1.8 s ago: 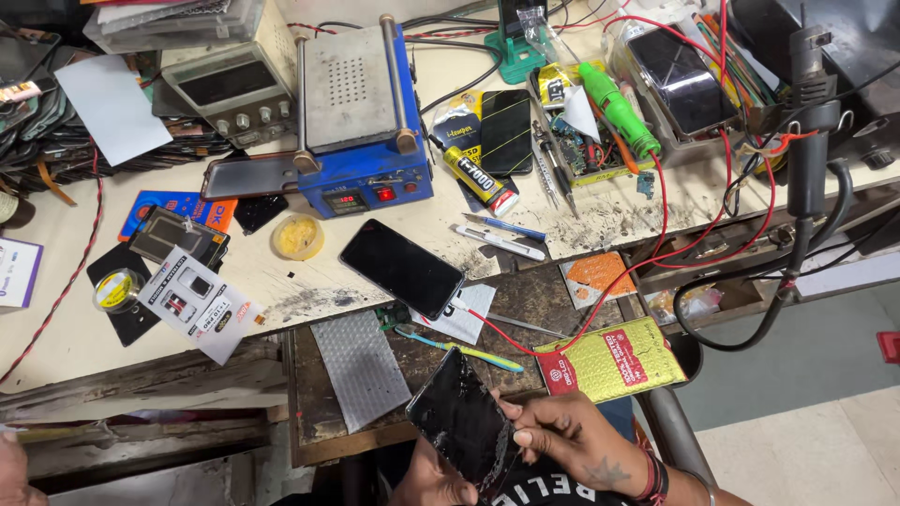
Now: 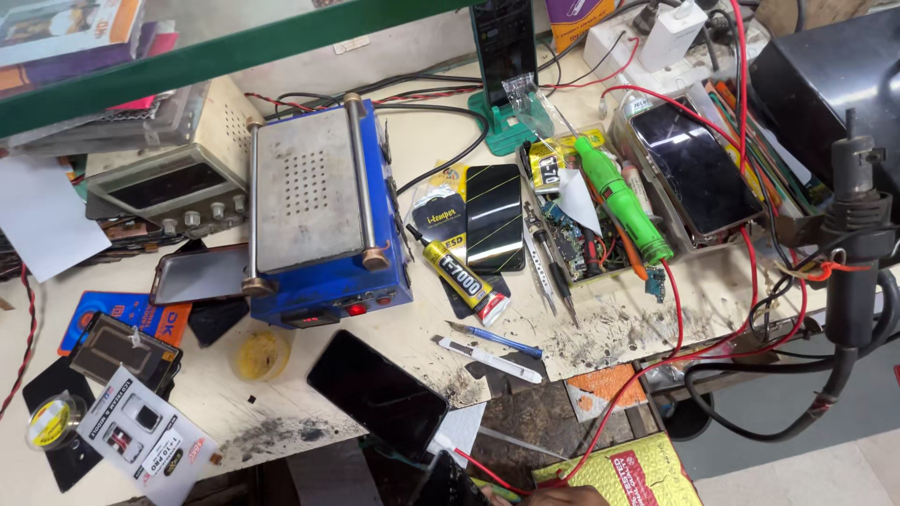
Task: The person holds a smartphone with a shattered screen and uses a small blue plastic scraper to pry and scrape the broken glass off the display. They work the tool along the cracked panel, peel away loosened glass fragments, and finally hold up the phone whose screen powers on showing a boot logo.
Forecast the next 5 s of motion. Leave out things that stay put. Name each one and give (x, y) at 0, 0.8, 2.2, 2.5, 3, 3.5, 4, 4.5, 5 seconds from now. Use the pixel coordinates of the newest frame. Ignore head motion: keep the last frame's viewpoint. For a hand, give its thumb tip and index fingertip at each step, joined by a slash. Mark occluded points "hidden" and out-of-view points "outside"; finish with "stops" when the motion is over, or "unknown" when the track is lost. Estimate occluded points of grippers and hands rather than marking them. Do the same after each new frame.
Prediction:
shattered phone display panel: (450, 488) outside outside outside outside outside outside outside outside
left hand: outside/(486, 448) outside outside outside outside outside outside outside outside

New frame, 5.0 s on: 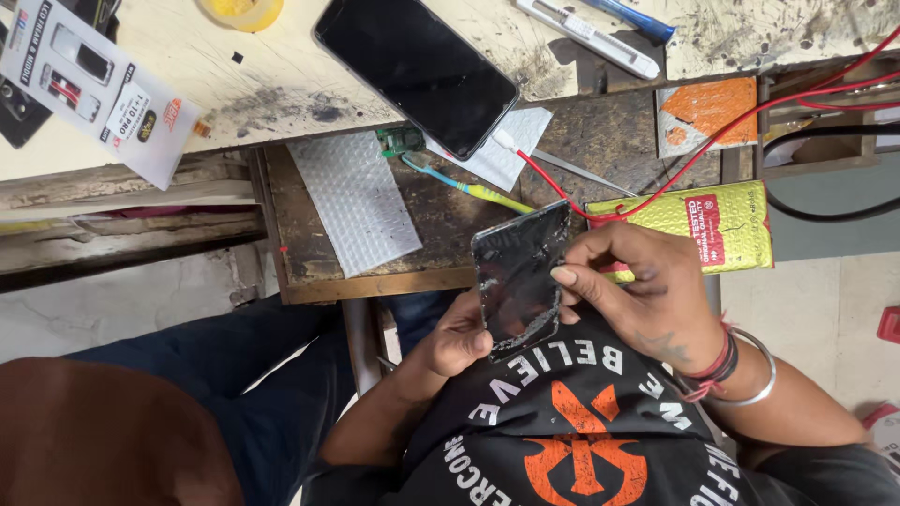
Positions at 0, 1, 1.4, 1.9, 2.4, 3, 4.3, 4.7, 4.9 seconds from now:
shattered phone display panel: (520, 278) (527, 279) (532, 281) (540, 279) (549, 285) (570, 263) (547, 278) (546, 286) (545, 287)
left hand: (490, 341)/(551, 287) (494, 343)/(549, 296) (501, 348)/(549, 298) (512, 349)/(556, 289) (522, 357)/(569, 295) (534, 338)/(572, 284) (514, 346)/(566, 285) (505, 348)/(564, 304) (504, 347)/(562, 303)
right hand: (567, 273)/(579, 273) (569, 268)/(576, 255) (576, 270)/(582, 263) (575, 268)/(584, 260) (588, 275)/(595, 267) (601, 248)/(608, 240) (592, 262)/(595, 261) (598, 249)/(599, 246) (603, 248)/(599, 250)

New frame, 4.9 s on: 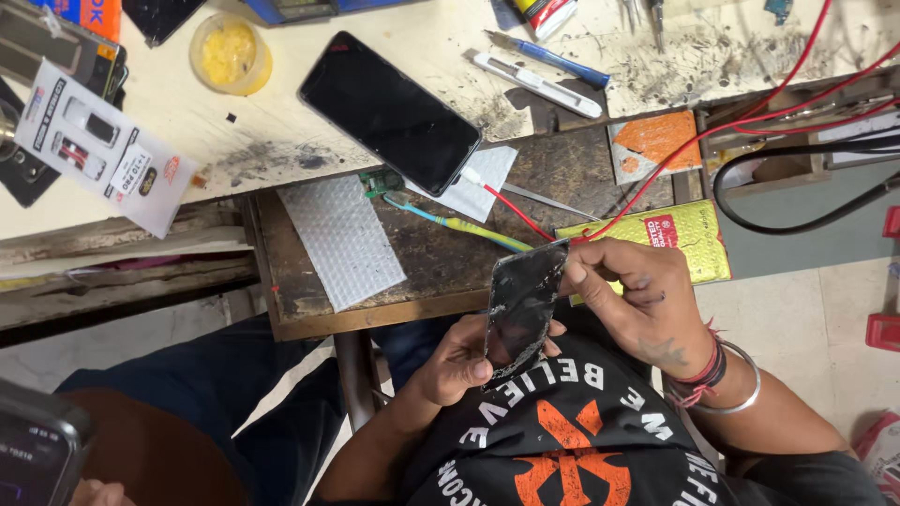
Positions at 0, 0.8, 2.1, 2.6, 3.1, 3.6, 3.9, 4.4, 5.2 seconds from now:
shattered phone display panel: (523, 311) (519, 308) (550, 306) (552, 311) (549, 309) (546, 306) (544, 311) (541, 303) (530, 305)
left hand: (487, 370)/(541, 325) (486, 368)/(541, 326) (506, 302)/(495, 289) (506, 311)/(499, 296) (507, 311)/(500, 297) (504, 309)/(498, 295) (509, 310)/(498, 307) (506, 302)/(494, 291) (511, 307)/(485, 291)
right hand: (573, 270)/(570, 273) (586, 263)/(583, 268) (572, 315)/(595, 322) (576, 316)/(599, 322) (573, 316)/(599, 319) (569, 312)/(593, 316) (567, 315)/(587, 317) (565, 310)/(587, 311) (558, 312)/(580, 314)

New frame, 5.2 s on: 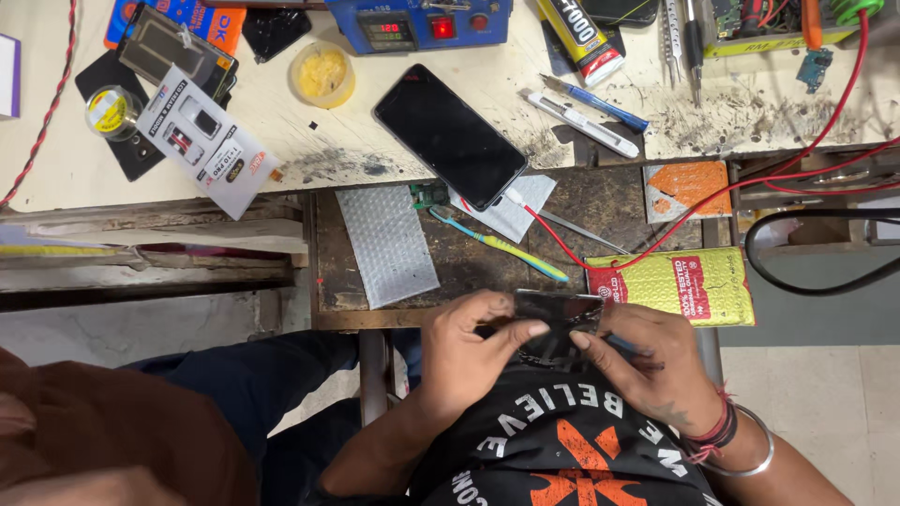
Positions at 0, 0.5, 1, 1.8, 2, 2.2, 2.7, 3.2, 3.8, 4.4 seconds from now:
shattered phone display panel: (554, 327) (551, 323) (533, 324) (530, 322) (523, 321) (522, 319) (527, 316) (541, 309) (556, 304) (544, 317)
left hand: (536, 326)/(513, 309) (518, 321)/(506, 305) (503, 322)/(493, 312) (498, 322)/(494, 309) (490, 322)/(483, 310) (484, 321)/(483, 311) (486, 314)/(484, 299) (513, 307)/(508, 297) (522, 302)/(520, 287) (513, 309)/(511, 295)
right hand: (581, 338)/(602, 342) (578, 338)/(597, 337) (566, 340)/(583, 340) (562, 338)/(586, 341) (565, 335)/(582, 333) (564, 333)/(580, 332) (565, 327)/(592, 336) (570, 321)/(590, 327) (579, 312)/(597, 319) (564, 319)/(589, 326)

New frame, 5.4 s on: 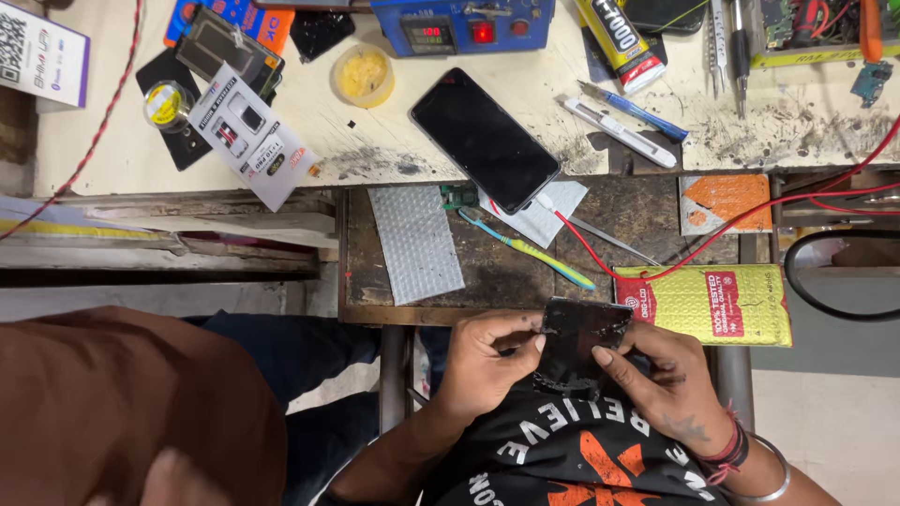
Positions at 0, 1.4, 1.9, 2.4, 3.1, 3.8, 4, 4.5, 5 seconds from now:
shattered phone display panel: (579, 346) (581, 336) (579, 348) (573, 349) (566, 361) (558, 377) (555, 382) (547, 398) (552, 377)
intact black smartphone: (485, 139) (485, 139) (485, 139) (485, 139) (485, 139) (392, 170) (355, 150) outside (845, 46)
left hand: (543, 341)/(544, 322) (590, 226)/(578, 222) (578, 259)/(579, 251) (549, 239)/(543, 237) (518, 247)/(514, 240) (537, 217)/(549, 220) (546, 226)/(552, 231) (531, 217)/(548, 214) (522, 216)/(536, 217)
right hand: (601, 356)/(619, 361) (584, 346)/(604, 351) (582, 348)/(599, 353) (584, 346)/(605, 354) (595, 327)/(597, 322) (407, 171)/(416, 160) (386, 181)/(386, 176) (661, 1)/outside outside

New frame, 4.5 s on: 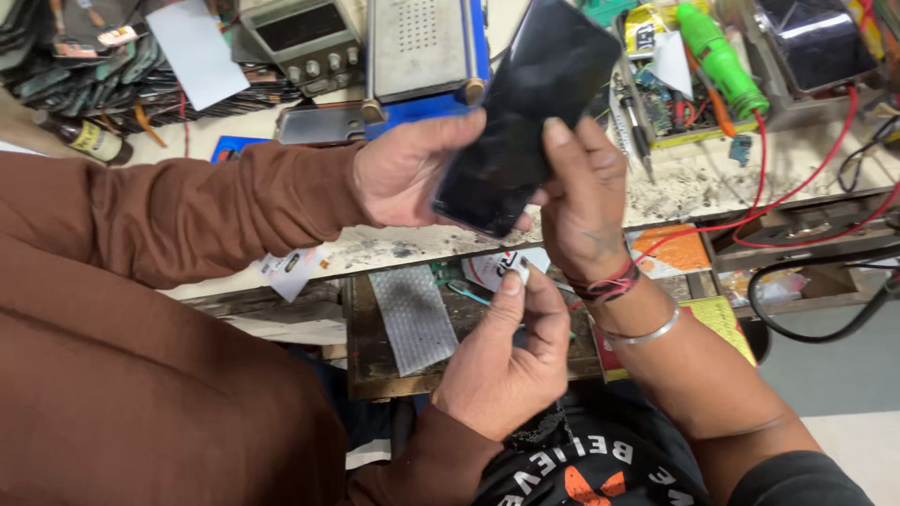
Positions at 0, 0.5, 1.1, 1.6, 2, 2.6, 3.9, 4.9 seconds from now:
shattered phone display panel: (541, 422) (544, 407) (541, 365) (535, 346) (531, 344) (530, 339) (540, 348) (537, 352)
intact black smartphone: (525, 115) (692, 136) (602, 226) (595, 232) (598, 236) (586, 235) (557, 252) (524, 249)
left hand: (505, 275)/(518, 270) (500, 277)/(510, 276) (479, 295)/(487, 287) (458, 293)/(473, 295) (444, 293)/(466, 289) (434, 292)/(458, 291) (428, 299)/(450, 294) (416, 306)/(441, 299)
right hand: (562, 124)/(540, 121) (758, 138)/(668, 109) (654, 214)/(571, 203) (649, 216)/(564, 205) (651, 215)/(566, 207) (636, 210)/(555, 211) (597, 225)/(529, 225) (528, 228)/(497, 233)

